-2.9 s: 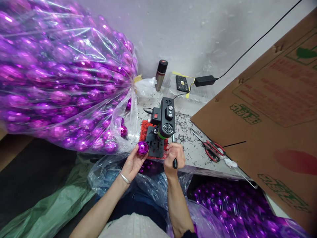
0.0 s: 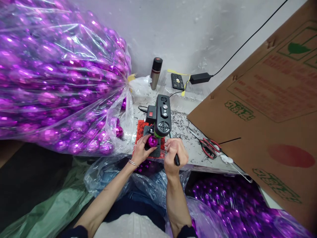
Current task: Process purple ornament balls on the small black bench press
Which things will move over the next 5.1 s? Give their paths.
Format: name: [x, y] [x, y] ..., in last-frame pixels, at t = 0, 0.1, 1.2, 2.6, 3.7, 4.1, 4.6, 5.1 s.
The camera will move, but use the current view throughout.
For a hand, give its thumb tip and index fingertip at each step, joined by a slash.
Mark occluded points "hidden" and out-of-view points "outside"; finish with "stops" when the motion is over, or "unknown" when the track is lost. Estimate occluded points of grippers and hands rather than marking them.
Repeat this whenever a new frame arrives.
purple ornament ball: [153, 141] [154, 141] [153, 142] [154, 141] [154, 142] [153, 141] [144, 149] [141, 151]
black press lever handle: [176, 159] [177, 160] [167, 162] [165, 162] [164, 162] [179, 157] [177, 159] [176, 159]
left hand: [156, 147]/[152, 135] [156, 147]/[152, 135] [156, 146]/[153, 135] [155, 146]/[153, 135] [156, 146]/[153, 135] [155, 147]/[151, 135] [147, 154]/[140, 142] [144, 156]/[138, 144]
right hand: [172, 143]/[165, 149] [172, 144]/[164, 150] [166, 153]/[159, 155] [165, 154]/[159, 156] [163, 154]/[158, 157] [175, 142]/[167, 152] [174, 144]/[166, 153] [173, 144]/[165, 154]

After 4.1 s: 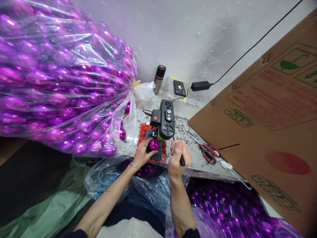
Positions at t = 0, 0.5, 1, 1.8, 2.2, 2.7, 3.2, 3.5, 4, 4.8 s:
purple ornament ball: [155, 144] [146, 152] [143, 154] [139, 148] [138, 149] [138, 150] [141, 152] [145, 156] [162, 180] hidden
black press lever handle: [182, 160] [179, 162] [178, 163] [177, 163] [177, 163] [177, 164] [177, 164] [177, 164] [178, 155] [178, 155]
left hand: [156, 150]/[153, 138] [148, 157]/[142, 145] [145, 159]/[140, 147] [132, 147]/[145, 147] [131, 148]/[143, 149] [131, 148]/[142, 149] [136, 149]/[144, 150] [148, 161]/[138, 152] [161, 190]/[160, 172] [131, 136]/[131, 130]
right hand: [177, 145]/[170, 155] [176, 146]/[168, 155] [175, 147]/[168, 156] [175, 148]/[167, 156] [175, 148]/[167, 157] [175, 148]/[167, 156] [175, 148]/[167, 156] [173, 148]/[167, 155] [161, 186]/[165, 173] [201, 208]/[201, 204]

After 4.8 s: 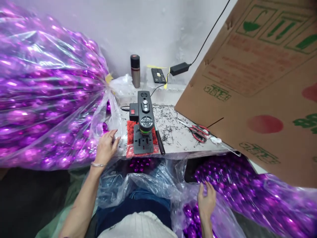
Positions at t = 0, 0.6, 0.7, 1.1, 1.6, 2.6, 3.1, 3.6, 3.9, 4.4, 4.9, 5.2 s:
purple ornament ball: [106, 134] [107, 137] [109, 137] [109, 135] [118, 152] [133, 160] [134, 143] [144, 139] stops
black press lever handle: [160, 144] [160, 144] [160, 144] [160, 144] [160, 144] [160, 144] [160, 144] [160, 144] [160, 144] [157, 155] [157, 156] [152, 156]
left hand: [118, 137]/[117, 131] [110, 139]/[109, 131] [111, 139]/[108, 131] [115, 137]/[109, 128] [121, 149]/[126, 144] [134, 162]/[136, 153] [138, 144]/[133, 137] [148, 143]/[142, 134] stops
right hand: [200, 185]/[201, 182] [183, 150]/[181, 146] [182, 151]/[180, 148] [180, 154]/[177, 152] [154, 163]/[150, 158] [144, 162]/[140, 159] unknown

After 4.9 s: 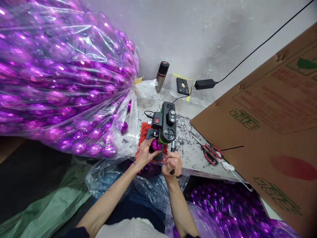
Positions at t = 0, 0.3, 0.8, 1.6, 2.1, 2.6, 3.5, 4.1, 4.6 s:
purple ornament ball: [157, 145] [157, 144] [152, 170] hidden hidden hidden hidden hidden hidden
purple ornament ball: [124, 127] [124, 127] [124, 127] [124, 126] [125, 125] [150, 144] [155, 146] stops
black press lever handle: [172, 169] [167, 167] [181, 169] [178, 168] [177, 168] [182, 168] [180, 169] [173, 169] [172, 169]
left hand: [160, 150]/[156, 138] [159, 150]/[156, 138] [155, 177]/[152, 154] [128, 130]/[125, 120] [130, 130]/[126, 119] [151, 147]/[148, 136] [157, 152]/[155, 139] stops
right hand: [171, 162]/[165, 165] [169, 162]/[163, 164] [179, 154]/[171, 163] [176, 156]/[168, 164] [175, 156]/[168, 164] [178, 153]/[170, 162] [176, 155]/[169, 163] [173, 160]/[165, 164] [173, 162]/[164, 164]

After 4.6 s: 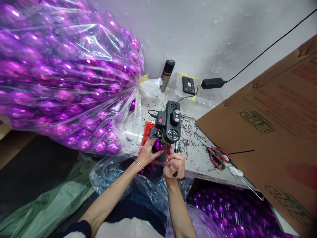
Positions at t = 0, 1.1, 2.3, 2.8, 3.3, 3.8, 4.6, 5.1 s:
purple ornament ball: hidden hidden [139, 131] [154, 142] [160, 146] [160, 145] [158, 148] [151, 165]
black press lever handle: [175, 171] [180, 172] [183, 172] [187, 170] [186, 171] [176, 171] [186, 172] [181, 172]
left hand: [162, 151]/[159, 139] [119, 120]/[119, 114] [140, 125]/[141, 124] [156, 144]/[153, 135] [162, 150]/[159, 138] [162, 152]/[159, 138] [161, 154]/[159, 140] [127, 116]/[128, 109]
right hand: [176, 164]/[167, 165] [179, 159]/[170, 164] [181, 157]/[172, 164] [184, 154]/[175, 163] [182, 156]/[174, 164] [176, 162]/[167, 165] [183, 157]/[173, 165] [181, 158]/[171, 165]

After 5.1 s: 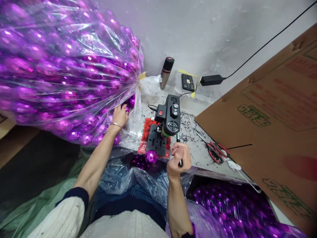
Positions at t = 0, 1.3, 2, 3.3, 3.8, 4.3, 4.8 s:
purple ornament ball: [126, 109] [158, 139] [160, 139] [157, 144] hidden hidden hidden
purple ornament ball: [132, 101] [132, 101] [132, 101] [132, 101] [133, 101] [133, 109] [154, 138]
black press lever handle: [180, 162] [190, 158] [186, 161] [186, 160] [179, 162] [180, 162] [187, 159]
left hand: [128, 113]/[128, 106] [160, 146]/[156, 135] [162, 146]/[158, 134] [159, 152]/[156, 139] [135, 107]/[136, 98] [131, 103]/[134, 107] [156, 141]/[153, 133]
right hand: [180, 149]/[170, 157] [187, 140]/[177, 153] [182, 147]/[173, 155] [183, 147]/[173, 155] [178, 150]/[169, 157] [180, 149]/[170, 157] [186, 143]/[175, 153]

